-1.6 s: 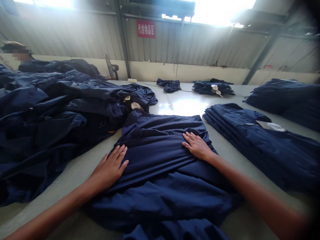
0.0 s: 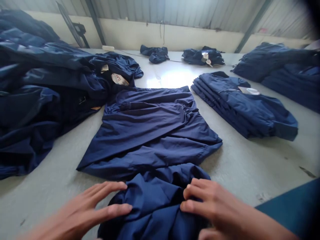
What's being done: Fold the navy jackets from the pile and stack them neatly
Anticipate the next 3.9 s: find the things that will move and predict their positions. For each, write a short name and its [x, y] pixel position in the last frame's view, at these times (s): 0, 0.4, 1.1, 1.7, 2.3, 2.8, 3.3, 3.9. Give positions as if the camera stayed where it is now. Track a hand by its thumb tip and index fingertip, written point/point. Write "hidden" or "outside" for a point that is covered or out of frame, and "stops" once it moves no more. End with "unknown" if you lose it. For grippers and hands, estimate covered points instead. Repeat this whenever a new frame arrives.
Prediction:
navy hooded jacket with hang tag: hidden [153, 136] [152, 128] [153, 128] [150, 127] [152, 128] [151, 130] [150, 130]

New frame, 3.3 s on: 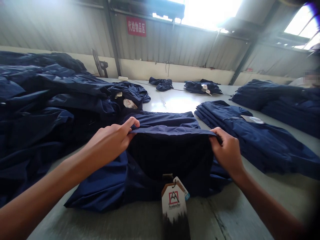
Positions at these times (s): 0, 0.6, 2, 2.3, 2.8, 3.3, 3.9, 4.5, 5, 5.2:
left hand: [134, 132]/[136, 126] [130, 151]/[138, 130] [163, 156]/[166, 143] [163, 151]/[165, 147] [151, 228]/[152, 221] [170, 205]/[170, 194] [170, 188]/[169, 190] [173, 186]/[171, 188] [168, 184]/[168, 190] [165, 184]/[171, 194]
right hand: [210, 134]/[207, 136] [206, 150]/[202, 139] [172, 155]/[166, 143] [178, 147]/[172, 140] [193, 218]/[191, 215] [181, 190]/[175, 190] [172, 215]/[175, 205] [168, 207]/[173, 192] [166, 224]/[173, 205] [174, 231]/[178, 217]

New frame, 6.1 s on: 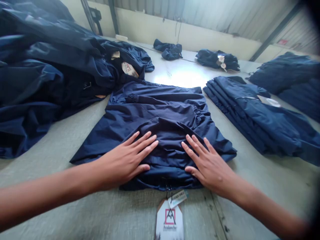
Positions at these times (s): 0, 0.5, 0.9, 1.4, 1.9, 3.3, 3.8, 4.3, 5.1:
navy hooded jacket with hang tag: [158, 133] [157, 135] [158, 134] [156, 133] [158, 134] [158, 123] [157, 144] [158, 142] [167, 144]
left hand: [152, 164]/[161, 144] [166, 149]/[172, 128] [162, 153]/[168, 131] [162, 151]/[168, 132] [163, 152]/[167, 132] [122, 69]/[126, 69] [74, 85]/[88, 76] unknown
right hand: [184, 165]/[179, 143] [175, 146]/[171, 125] [173, 148]/[169, 129] [175, 146]/[170, 128] [174, 147]/[170, 129] [196, 85]/[195, 85] [258, 106]/[251, 101] [257, 168]/[242, 162] [245, 169]/[235, 162]

